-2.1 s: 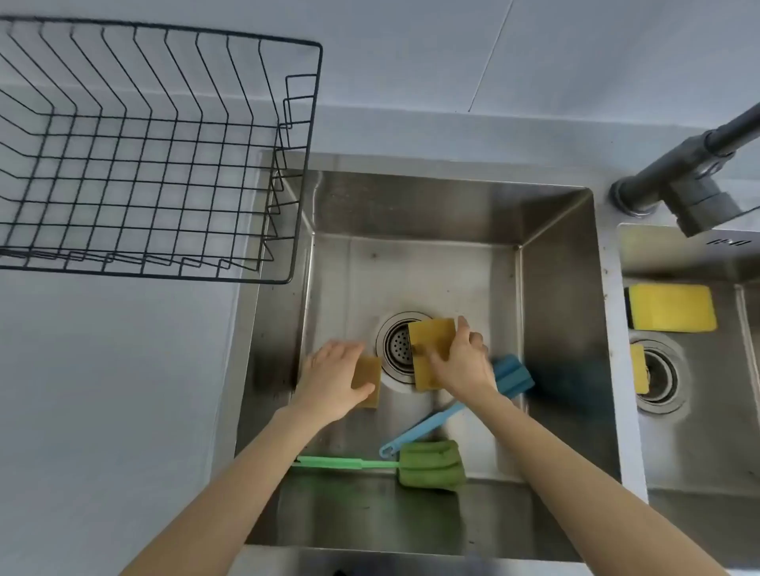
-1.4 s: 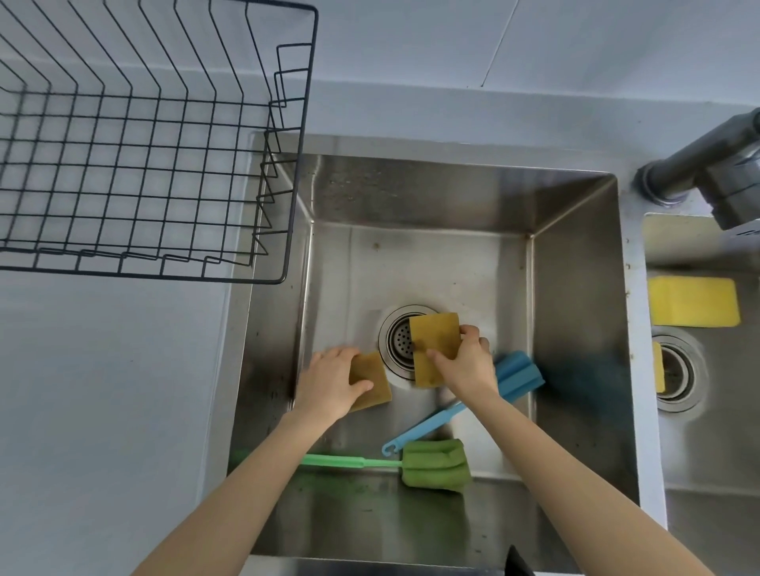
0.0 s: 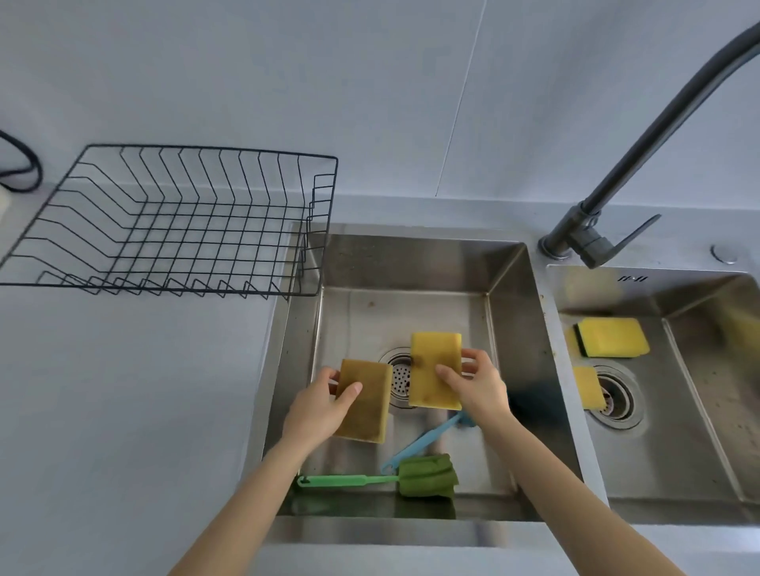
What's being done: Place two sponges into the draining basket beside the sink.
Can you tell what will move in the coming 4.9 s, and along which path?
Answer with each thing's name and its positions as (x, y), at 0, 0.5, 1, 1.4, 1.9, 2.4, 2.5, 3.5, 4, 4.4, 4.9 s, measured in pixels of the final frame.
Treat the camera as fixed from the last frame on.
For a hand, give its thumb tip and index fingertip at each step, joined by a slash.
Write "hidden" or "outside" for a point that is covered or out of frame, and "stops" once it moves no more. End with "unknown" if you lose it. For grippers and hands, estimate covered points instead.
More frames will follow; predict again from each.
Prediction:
brownish worn sponge: (362, 400) (334, 388) (284, 345) (238, 288) (192, 212) (195, 221) (195, 224) (194, 229) (219, 219) (241, 217) (242, 209)
stained yellow sponge: (436, 369) (434, 337) (403, 295) (356, 248) (274, 197) (270, 224) (273, 228) (276, 218) (285, 209) stops
left hand: (359, 377)/(339, 365) (324, 363)/(306, 351) (262, 319)/(249, 309) (208, 257)/(198, 251) (164, 179)/(158, 182) (172, 195)/(160, 199) (172, 198)/(161, 202) (172, 201)/(162, 207) (204, 191)/(196, 198) (226, 192)/(215, 196) (245, 229)/(231, 187)
right hand: (437, 362)/(458, 348) (436, 330)/(458, 314) (403, 282)/(427, 265) (352, 227)/(376, 216) (270, 176)/(297, 174) (266, 206)/(293, 198) (268, 211)/(295, 203) (278, 251)/(253, 204) (281, 236)/(281, 193) stops

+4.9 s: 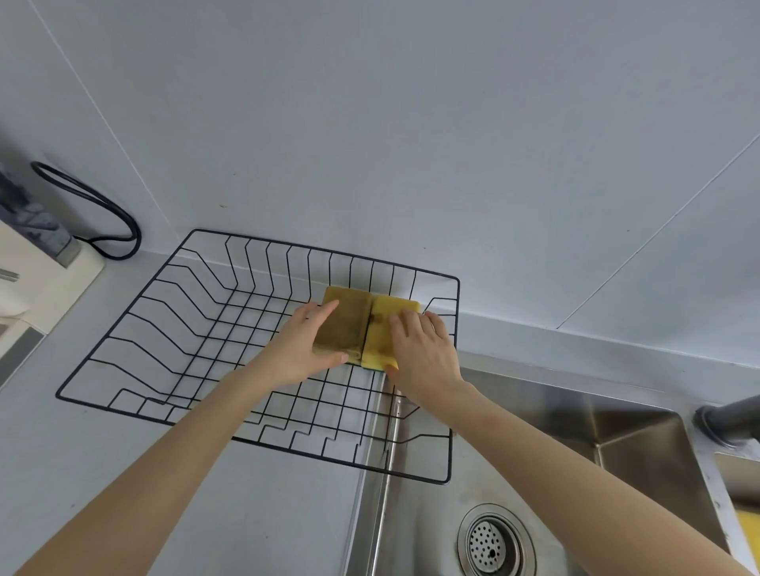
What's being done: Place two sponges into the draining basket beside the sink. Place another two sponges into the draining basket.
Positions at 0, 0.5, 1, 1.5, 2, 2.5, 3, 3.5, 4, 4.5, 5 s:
bright yellow sponge: (750, 531) (750, 531) (750, 531) (750, 531) (750, 531) (750, 531) (750, 531) (750, 531) (750, 531) (740, 535) (756, 559)
left hand: (348, 351)/(336, 296) (345, 346)/(342, 301) (355, 356)/(339, 299) (476, 420)/(453, 332) outside/(648, 471) outside outside outside outside outside/(739, 567) outside
right hand: (386, 357)/(392, 310) (391, 355)/(391, 313) (394, 366)/(406, 308) (541, 442)/(555, 365) outside outside outside outside outside outside outside

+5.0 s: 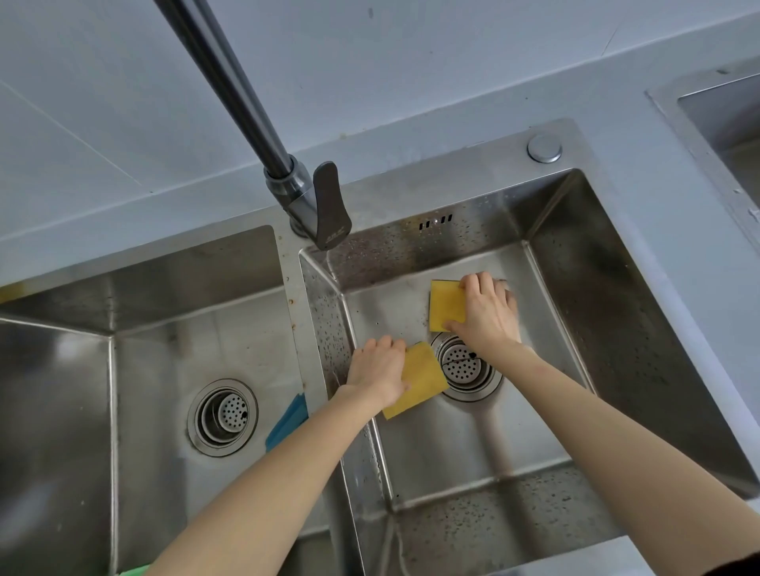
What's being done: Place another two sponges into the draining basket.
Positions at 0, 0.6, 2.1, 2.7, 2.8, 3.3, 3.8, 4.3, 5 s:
dull yellow sponge: (413, 379) (430, 350) (37, 460) outside outside outside outside outside outside
bright yellow sponge: (458, 305) (473, 316) (191, 417) outside outside outside outside outside outside
left hand: (410, 381)/(402, 340) (429, 352)/(413, 317) outside outside outside outside outside outside outside
right hand: (447, 321)/(465, 285) (466, 314)/(487, 295) (154, 416)/(209, 387) outside outside outside outside outside outside

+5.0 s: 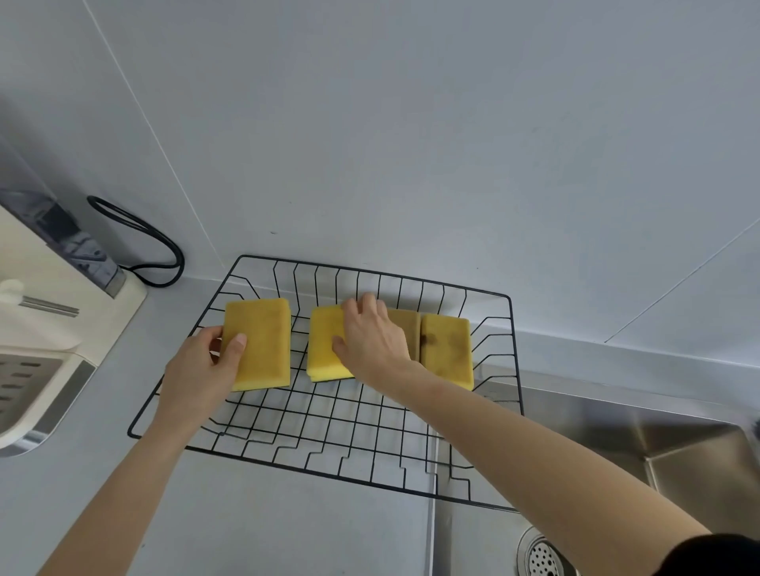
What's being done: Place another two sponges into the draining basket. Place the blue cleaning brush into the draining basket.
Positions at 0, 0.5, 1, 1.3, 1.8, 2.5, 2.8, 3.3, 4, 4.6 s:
dull yellow sponge: (256, 344) (261, 344) (277, 340) (288, 341) (300, 332) (301, 325) (302, 326) (295, 328) stops
left hand: (241, 329)/(226, 321) (246, 329)/(233, 323) (262, 330)/(246, 328) (273, 327)/(257, 323) (283, 316)/(270, 305) (307, 355)/(303, 303) (327, 361)/(303, 304) (334, 362)/(303, 295) (490, 452)/(449, 349) outside/(634, 504)
right hand: (336, 332)/(344, 304) (344, 391)/(329, 332) (346, 369)/(336, 317) (355, 369)/(342, 318) (356, 367)/(339, 317) (358, 373)/(342, 324) (356, 388)/(349, 334) (356, 369)/(355, 308) (538, 455)/(540, 377) outside/(697, 529)

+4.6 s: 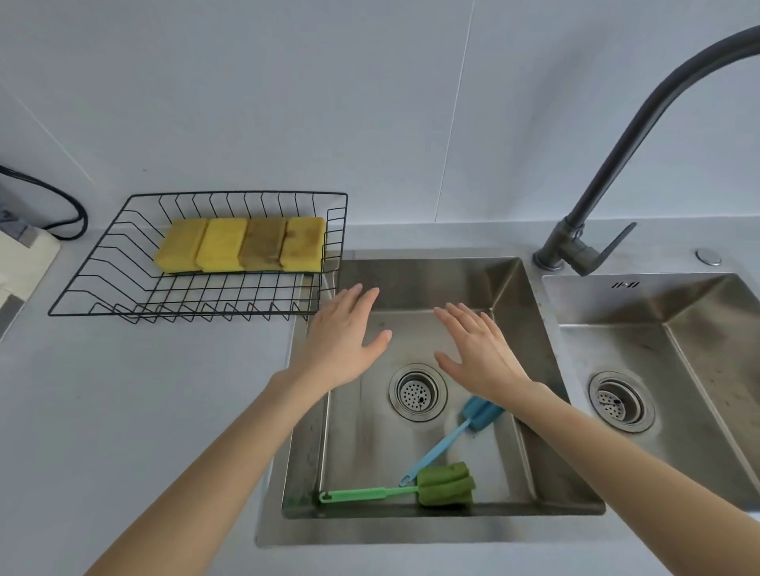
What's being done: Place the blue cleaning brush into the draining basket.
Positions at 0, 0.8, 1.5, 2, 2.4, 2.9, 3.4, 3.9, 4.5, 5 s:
blue cleaning brush: (457, 432) (457, 432) (464, 421) (463, 421) (455, 421) (446, 406) (432, 356) (417, 332) (372, 274) (342, 235)
left hand: (390, 325)/(375, 280) (433, 398)/(425, 377) (450, 440)/(444, 435) (433, 432)/(433, 428) (426, 422)/(423, 419) (420, 395)/(421, 394) (410, 370)/(404, 338) (397, 386)/(386, 339) (336, 314)/(331, 272) (301, 260)/(302, 225)
right hand: (433, 346)/(435, 299) (471, 403)/(461, 365) (478, 407)/(461, 387) (483, 412)/(467, 388) (482, 418)/(467, 391) (447, 418)/(442, 406) (433, 364)/(431, 361) (407, 333)/(410, 336) (419, 221)/(413, 231) (391, 196)/(382, 204)

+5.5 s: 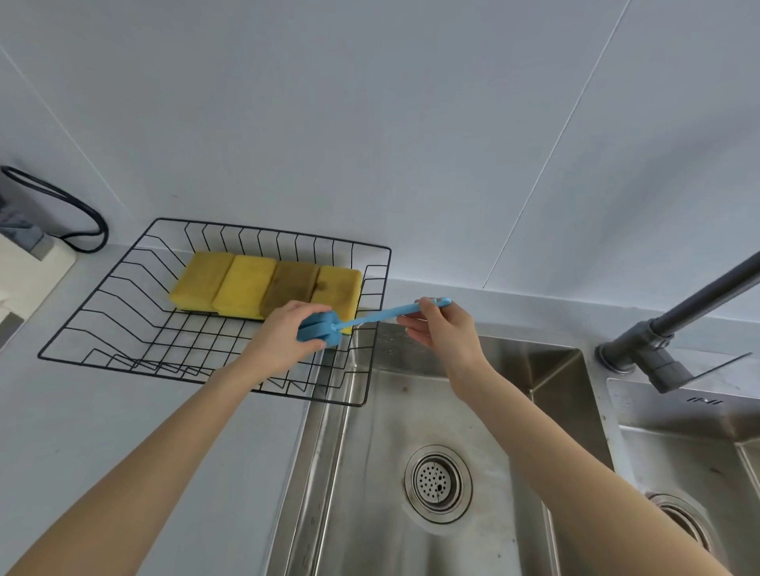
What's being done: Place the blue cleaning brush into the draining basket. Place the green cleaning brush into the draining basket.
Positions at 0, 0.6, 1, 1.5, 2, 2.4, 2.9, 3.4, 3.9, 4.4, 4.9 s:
green cleaning brush: outside outside outside outside outside outside outside outside outside (434, 558) (432, 547)
left hand: (325, 341)/(330, 305) (328, 346)/(331, 309) (329, 342)/(325, 303) (361, 382)/(366, 346) (407, 526)/(410, 493) outside/(409, 572) outside outside outside/(394, 567) (398, 544)/(400, 548) (416, 530)/(414, 537)
right hand: (422, 297)/(413, 302) (421, 299)/(414, 302) (425, 329)/(424, 319) (456, 427)/(448, 394) (458, 531)/(450, 489) outside/(442, 552) outside outside outside/(480, 554) outside/(469, 524) (433, 539)/(422, 504)

